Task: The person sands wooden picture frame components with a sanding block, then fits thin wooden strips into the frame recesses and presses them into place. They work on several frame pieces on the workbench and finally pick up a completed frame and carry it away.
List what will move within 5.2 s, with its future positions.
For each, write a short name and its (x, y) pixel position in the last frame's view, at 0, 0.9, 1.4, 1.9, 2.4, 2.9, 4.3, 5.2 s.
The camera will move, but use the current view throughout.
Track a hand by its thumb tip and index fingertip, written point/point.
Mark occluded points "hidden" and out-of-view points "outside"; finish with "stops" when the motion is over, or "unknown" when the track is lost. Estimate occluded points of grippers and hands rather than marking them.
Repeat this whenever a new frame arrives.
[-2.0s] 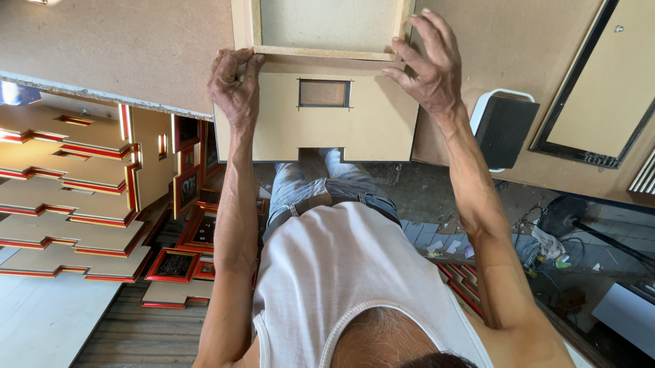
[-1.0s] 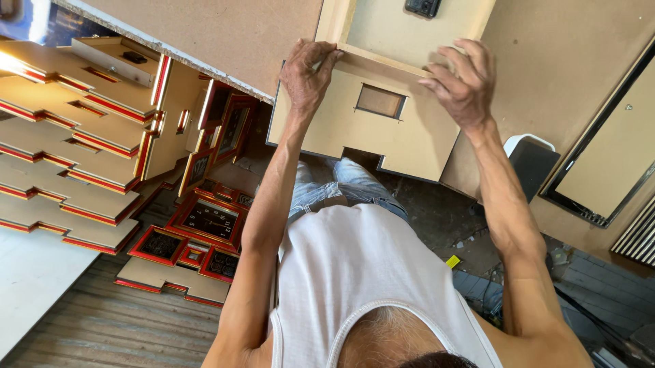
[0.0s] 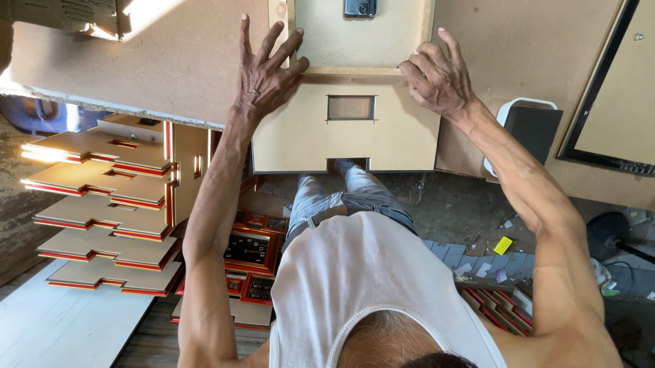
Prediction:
brown paper tape strip: (353, 78) (352, 78) (361, 80) (350, 80) (329, 80) (329, 80) (322, 73) (322, 73)
left hand: (306, 72)/(305, 64) (315, 93)/(326, 72) (335, 119)/(325, 81) (359, 124)/(351, 87) (363, 131)/(358, 96) (366, 129)/(365, 100) (378, 78)/(384, 67) (363, 70)/(379, 45)
right hand: (402, 78)/(401, 69) (383, 96)/(384, 80) (399, 118)/(403, 86) (394, 124)/(407, 91) (373, 123)/(375, 101) (418, 102)/(424, 88) (430, 121)/(436, 105) (421, 109)/(425, 98)

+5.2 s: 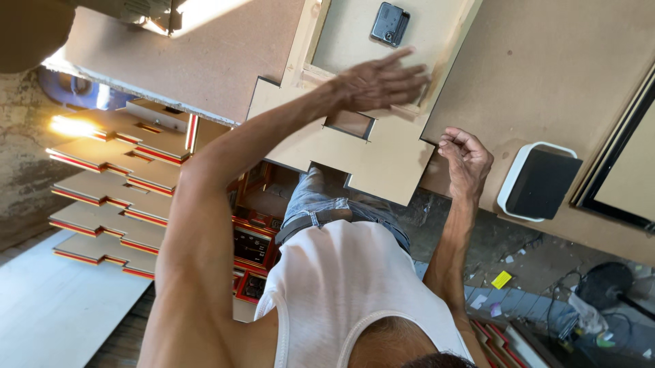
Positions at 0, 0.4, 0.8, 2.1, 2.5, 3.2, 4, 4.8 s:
wooden clock frame with black movement: (372, 66) (372, 66) (372, 66) hidden (392, 33) (390, 45) stops
brown paper tape strip: hidden hidden hidden hidden hidden hidden (470, 209) (532, 149)
left hand: (392, 94)/(411, 73) (317, 77)/(331, 67) (312, 83)/(323, 73) unknown
right hand: (443, 141)/(449, 130) (424, 144)/(431, 133) (425, 135)/(434, 125) (323, 168)/(329, 150) (418, 159)/(423, 151) (407, 163)/(413, 155) (461, 230)/(486, 203) (530, 169)/(532, 165)

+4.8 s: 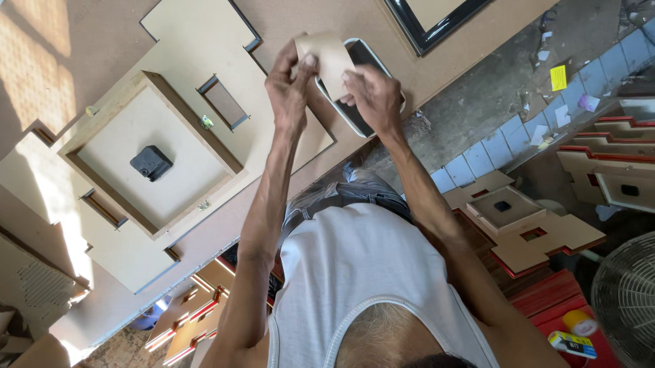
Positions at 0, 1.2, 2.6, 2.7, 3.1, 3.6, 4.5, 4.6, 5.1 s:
brown paper tape strip: (330, 61) (336, 60) (379, 90) (383, 95) (386, 103) (392, 112) (404, 113) (406, 112) (296, 207)
left hand: (311, 62)/(303, 47) (383, 149)/(384, 80) (391, 136)/(384, 67) (392, 140)/(384, 68) (388, 141)/(380, 73) (390, 130)/(384, 77) (405, 86)/(386, 43) (411, 89)/(396, 42) (286, 213)/(281, 206)
right hand: (345, 78)/(344, 72) (401, 103)/(405, 90) (415, 133)/(420, 132) (419, 139)/(423, 138) (424, 152)/(428, 150) (431, 166)/(434, 164) (437, 148)/(440, 146) (434, 144)/(438, 141) (335, 203)/(334, 194)

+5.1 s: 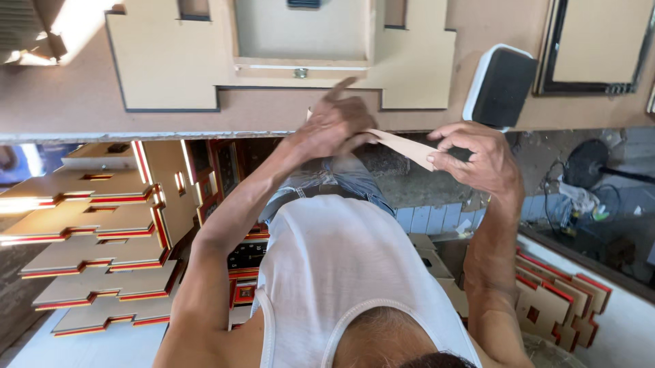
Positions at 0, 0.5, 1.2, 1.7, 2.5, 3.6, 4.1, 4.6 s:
brown paper tape strip: (389, 141) (290, 82) (297, 77) (302, 76) (297, 76) (306, 71) stops
left hand: (374, 141)/(371, 132) (242, 67)/(231, 69) (244, 66)/(233, 65) (241, 66)/(232, 67) (240, 67)/(233, 69) (290, 67)/(277, 54) (252, 67)/(257, 53) (287, 112)/(281, 79)
right hand: (432, 157)/(439, 149) (366, 78)/(374, 76) (373, 77)/(380, 76) (373, 72)/(380, 73) (359, 75)/(374, 49) (322, 69)/(336, 57) (363, 69)/(355, 63) (309, 123)/(308, 84)

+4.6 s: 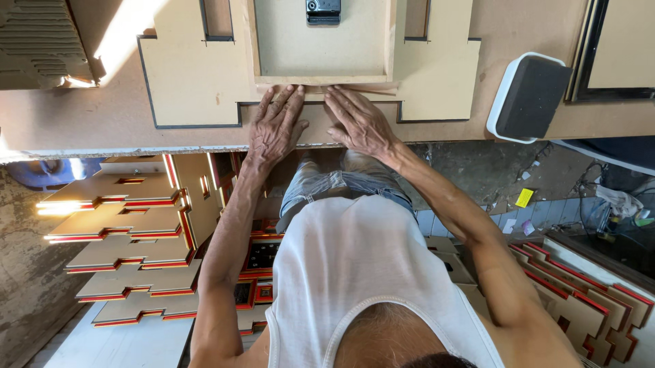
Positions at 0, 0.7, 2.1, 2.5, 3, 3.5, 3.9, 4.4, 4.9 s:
wooden clock frame with black movement: (322, 33) (322, 33) (322, 33) (322, 33) (322, 33) (322, 33) (322, 33) (320, 12) (328, 3)
left hand: (307, 122)/(302, 91) (338, 126)/(332, 94) (381, 59)/(372, 36) (370, 83)/(364, 73) (374, 80)/(384, 56) (378, 80)/(378, 51) (322, 93)/(332, 43) (267, 97)/(278, 66) outside
right hand: (329, 133)/(328, 96) (355, 132)/(349, 102) (405, 102)/(410, 87) (404, 98)/(406, 85) (369, 109)/(372, 86) (377, 98)/(376, 83) (387, 94)/(385, 83) (424, 67)/(444, 48) (364, 130)/(381, 113)

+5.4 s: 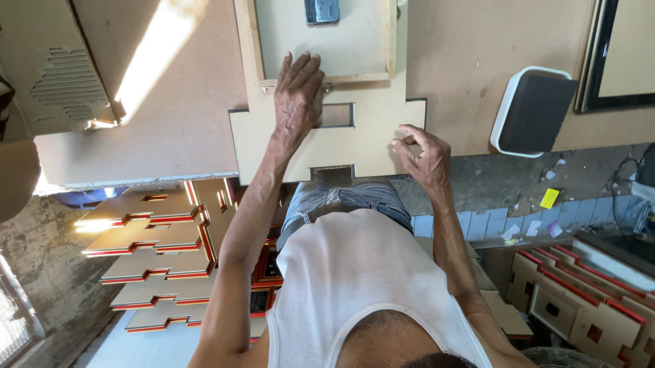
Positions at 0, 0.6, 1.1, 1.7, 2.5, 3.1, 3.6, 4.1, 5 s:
wooden clock frame with black movement: (323, 49) (325, 20) stops
brown paper tape strip: hidden hidden outside (414, 179) (498, 149) (495, 133) (523, 75) (511, 70) (518, 85)
left hand: (325, 81)/(322, 70) (1, 27)/outside (22, 77)/(11, 73) (421, 172)/(419, 157) (498, 132)/(502, 134) (504, 154)/(508, 128) (530, 80)/(537, 52) (517, 75)/(536, 19) (491, 181)/(524, 128)
right hand: (395, 142)/(403, 127) (386, 136)/(390, 124) (372, 168)/(377, 152) (411, 192)/(423, 165) (502, 160)/(522, 144) (499, 154)/(505, 150) (523, 98)/(532, 86) (507, 91)/(510, 90) (522, 171)/(529, 169)

